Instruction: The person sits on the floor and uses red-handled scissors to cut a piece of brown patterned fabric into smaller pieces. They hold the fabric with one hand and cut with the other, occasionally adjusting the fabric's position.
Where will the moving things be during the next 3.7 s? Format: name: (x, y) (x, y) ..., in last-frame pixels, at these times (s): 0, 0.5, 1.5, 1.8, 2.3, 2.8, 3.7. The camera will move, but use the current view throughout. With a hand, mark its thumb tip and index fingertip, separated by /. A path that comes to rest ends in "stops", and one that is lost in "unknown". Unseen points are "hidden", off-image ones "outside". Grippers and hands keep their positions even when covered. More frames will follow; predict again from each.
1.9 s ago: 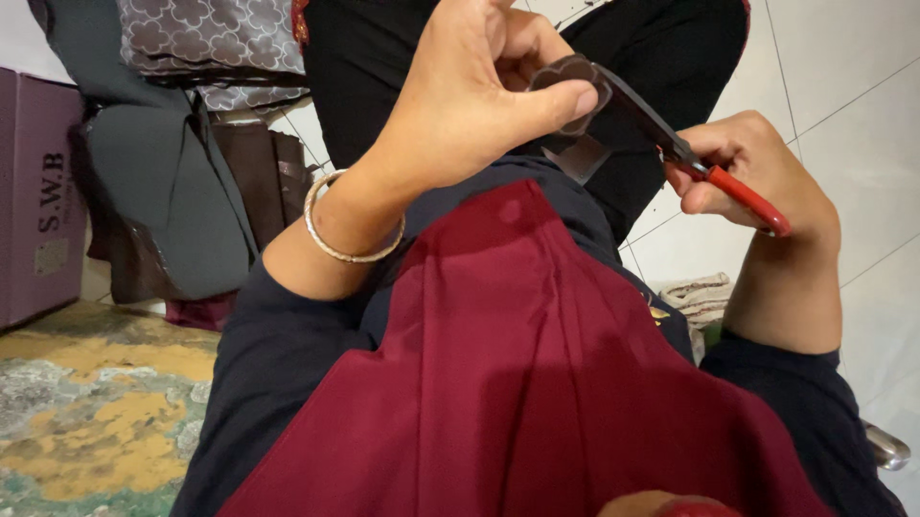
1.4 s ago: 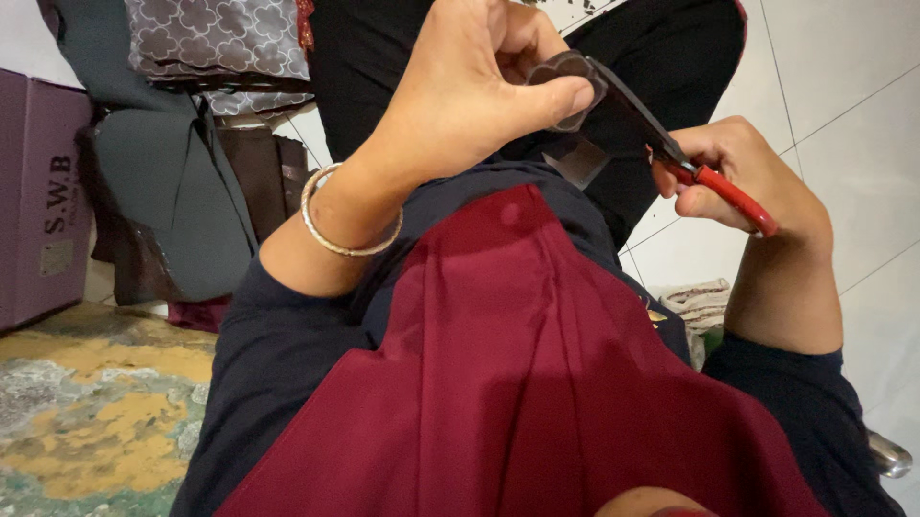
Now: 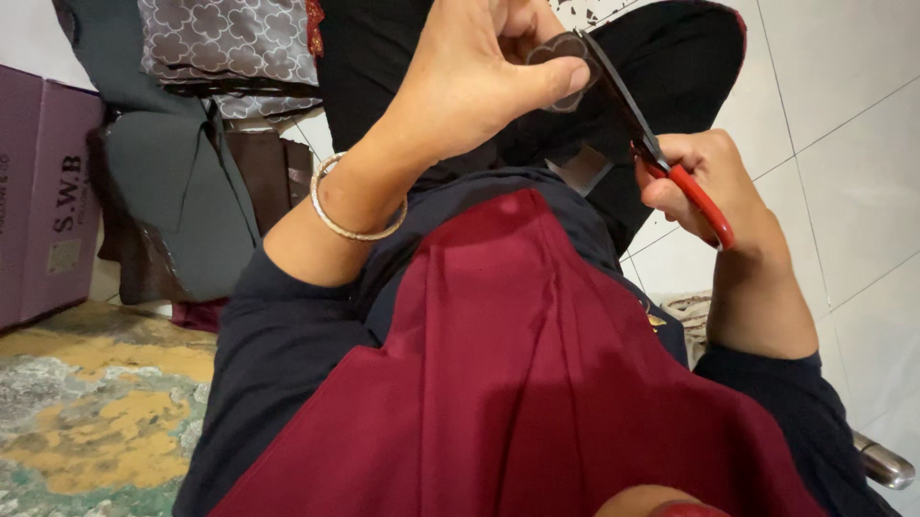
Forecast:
red-handled scissors: (654, 155) (652, 146) (666, 51) (671, 55) (624, 112) (612, 107) (633, 165)
flower-shaped brown fabric cutout: (562, 70) (561, 60) (581, 59) (587, 63) (555, 58) (542, 57) (477, 27)
left hand: (578, 70)/(556, 72) (580, 55)/(554, 64) (540, 29)/(563, 29) (572, 53)/(579, 35) (559, 46)/(565, 16) (549, 45)/(549, 18) (455, 18)/outside
right hand: (648, 203)/(661, 197) (639, 189)/(656, 189) (607, 68)/(604, 62) (610, 79)/(602, 82) (614, 140)/(598, 138) (599, 139)/(595, 142) (644, 139)/(588, 194)

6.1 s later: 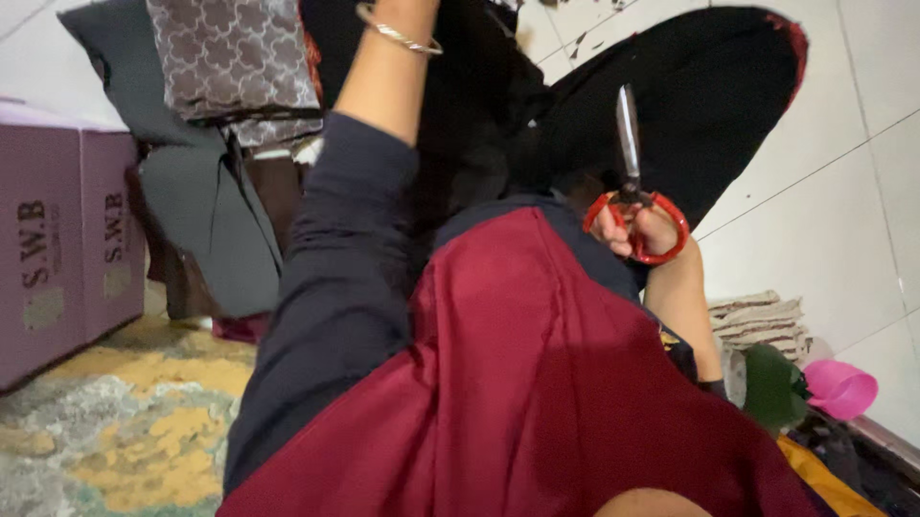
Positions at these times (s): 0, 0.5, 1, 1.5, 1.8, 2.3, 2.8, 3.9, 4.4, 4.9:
red-handled scissors: (632, 190) (692, 43) (688, 61) (834, 292) (869, 471) outside (473, 458) (473, 420) (474, 406) (473, 405)
brown patterned fabric sheet: hidden hidden outside (649, 217) (711, 362) (478, 482) (391, 405) (398, 381) (399, 369) (407, 362)
right hand: (647, 202)/(591, 237) (709, 42)/(637, 108) (749, 52)/(636, 120) (792, 276)/(767, 208) (777, 421)/(790, 382) outside/(562, 489) (452, 496)/(475, 438) (451, 452)/(471, 403) (453, 438)/(476, 399) (453, 440)/(478, 403)

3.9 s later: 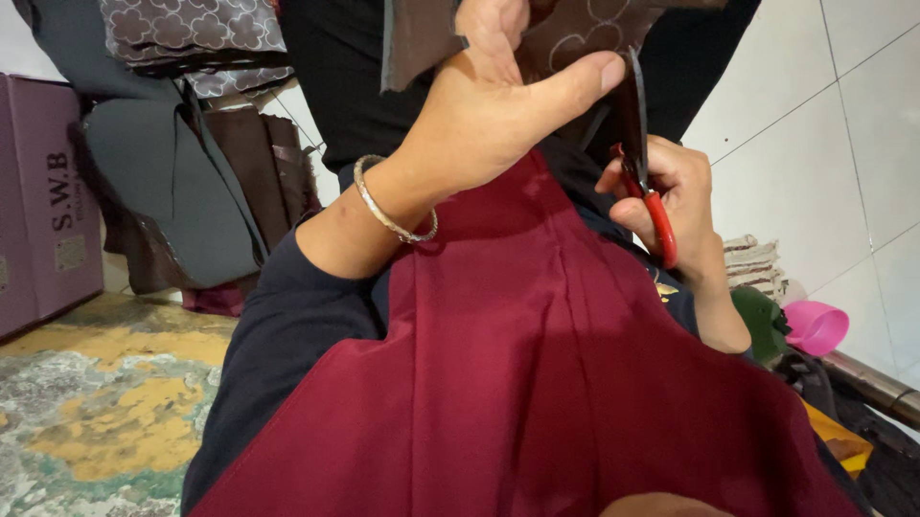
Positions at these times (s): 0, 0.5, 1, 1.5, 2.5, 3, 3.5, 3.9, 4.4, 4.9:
red-handled scissors: (640, 180) (634, 164) (631, 164) (625, 157) (672, 167) (710, 145) (706, 147) (723, 144) (724, 148) (744, 137)
brown patterned fabric sheet: (568, 22) (559, 13) (566, 13) (569, 11) (649, 25) outside outside outside outside outside
left hand: (604, 74)/(597, 2) (601, 66)/outside (599, 69)/(587, 1) (594, 83)/outside (629, 121)/outside (667, 78)/outside (671, 75)/outside (665, 84)/outside (659, 76)/outside (664, 51)/outside
right hand: (621, 216)/(613, 181) (616, 201)/(616, 181) (617, 203)/(619, 187) (606, 196)/(612, 181) (652, 206)/(665, 187) (696, 194)/(693, 166) (698, 193)/(693, 169) (711, 189)/(717, 166) (723, 196)/(711, 171) (751, 188)/(742, 174)

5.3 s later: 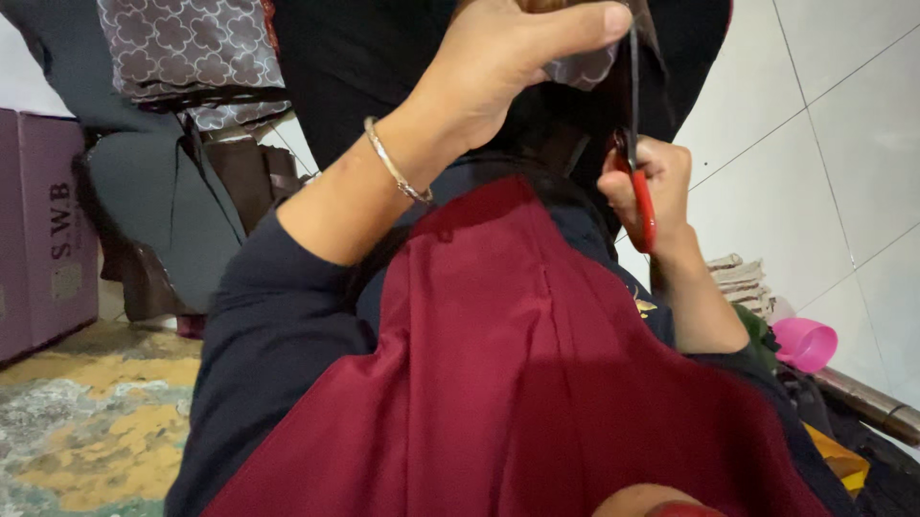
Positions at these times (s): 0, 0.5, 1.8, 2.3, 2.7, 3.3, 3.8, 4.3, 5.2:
red-handled scissors: (634, 155) (593, 151) (586, 166) (581, 176) (577, 174) (585, 171) (590, 172) (585, 172) (578, 173)
brown patterned fabric sheet: (597, 29) (586, 9) (567, 34) (561, 45) (554, 41) (574, 50) (575, 62) (561, 48) (581, 56)
left hand: (617, 23)/(597, 28) (568, 26)/(540, 38) (529, 63)/outside (518, 77)/outside (510, 75)/outside (542, 77)/(536, 60) (542, 85)/(540, 68) (521, 80)/(529, 10) (533, 95)/outside
right hand: (601, 183)/(615, 186) (553, 175)/(587, 180) (580, 215)/(571, 203) (566, 222)/(561, 210) (566, 225)/(558, 212) (582, 215)/(567, 217) (593, 220)/(581, 216) (583, 219)/(571, 208) (566, 213)/(557, 205)

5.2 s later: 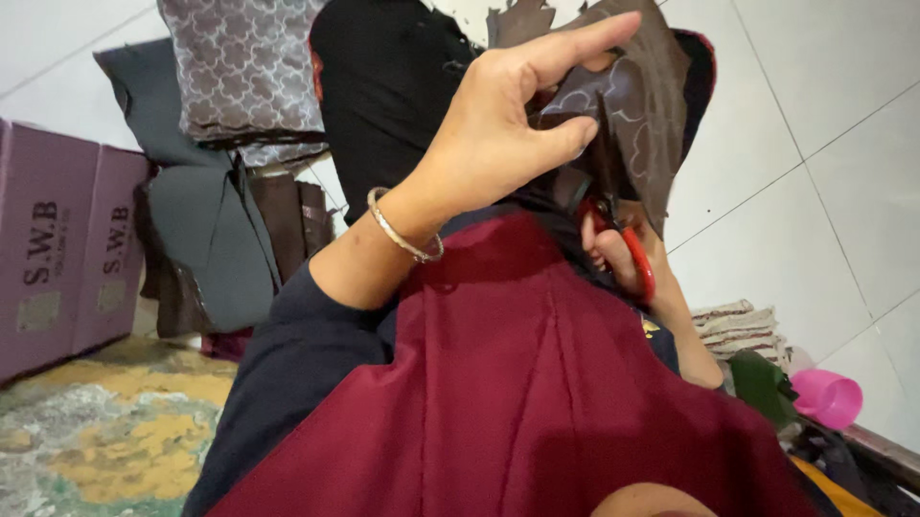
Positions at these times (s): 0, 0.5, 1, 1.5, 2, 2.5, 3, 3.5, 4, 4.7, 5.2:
red-handled scissors: (614, 204) (647, 215) (694, 232) (648, 196) (640, 202) (636, 202) (635, 203) (633, 206) (635, 202) (627, 201) (637, 203)
brown patterned fabric sheet: (625, 95) (691, 108) (758, 127) (684, 87) (665, 101) (651, 107) (655, 110) (658, 112) (666, 114) (664, 112) (684, 122)
left hand: (581, 128)/(622, 22) (651, 151)/(718, 50) (723, 163)/(807, 82) (648, 124)/(717, 32) (619, 116)/(642, 54) (610, 123)/(582, 101) (605, 128)/(588, 95) (605, 134)/(601, 88) (606, 139)/(613, 73) (599, 132)/(599, 81) (604, 160)/(615, 105)
right hand: (605, 238)/(592, 234) (638, 243)/(618, 242) (690, 254)/(657, 257) (643, 222)/(619, 228) (638, 241)/(622, 251) (643, 238)/(617, 251) (645, 239)/(619, 257) (647, 236)/(619, 257) (655, 234)/(619, 257) (681, 238)/(623, 263) (706, 235)/(621, 264)

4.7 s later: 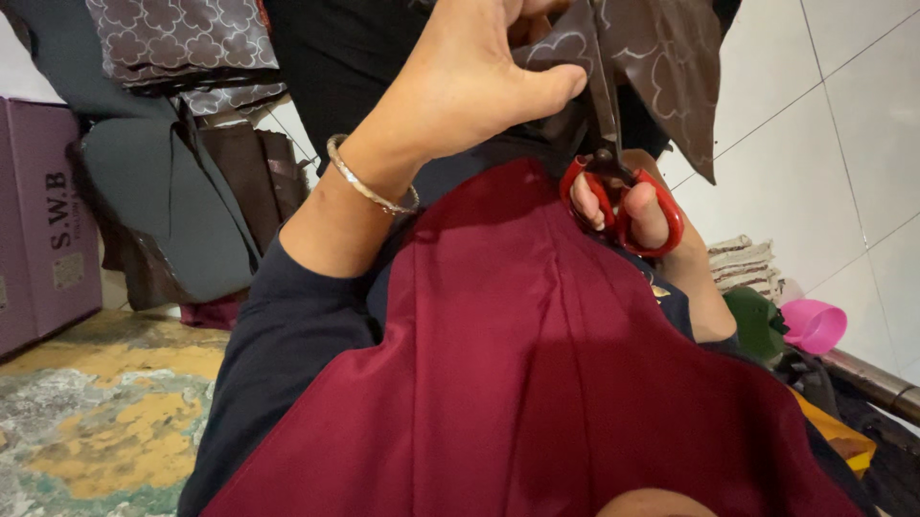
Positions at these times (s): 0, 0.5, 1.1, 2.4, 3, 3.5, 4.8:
red-handled scissors: (609, 155) (621, 154) (708, 95) (813, 461) (630, 126) (619, 143) (617, 145)
brown patterned fabric sheet: (654, 46) (675, 59) hidden (540, 123) stops
small angular brown fabric piece: hidden hidden (593, 43) outside outside (553, 1) outside
left hand: (578, 76)/(579, 11) (583, 111)/(596, 43) (610, 67)/(589, 37) outside (539, 2)/outside (559, 20)/(547, 3) (553, 11)/(548, 5)
right hand: (664, 201)/(604, 220) (692, 193)/(603, 219) (606, 144)/(633, 119) outside/(854, 487) (602, 160)/(601, 146) (585, 179)/(602, 165) (590, 188)/(615, 173)

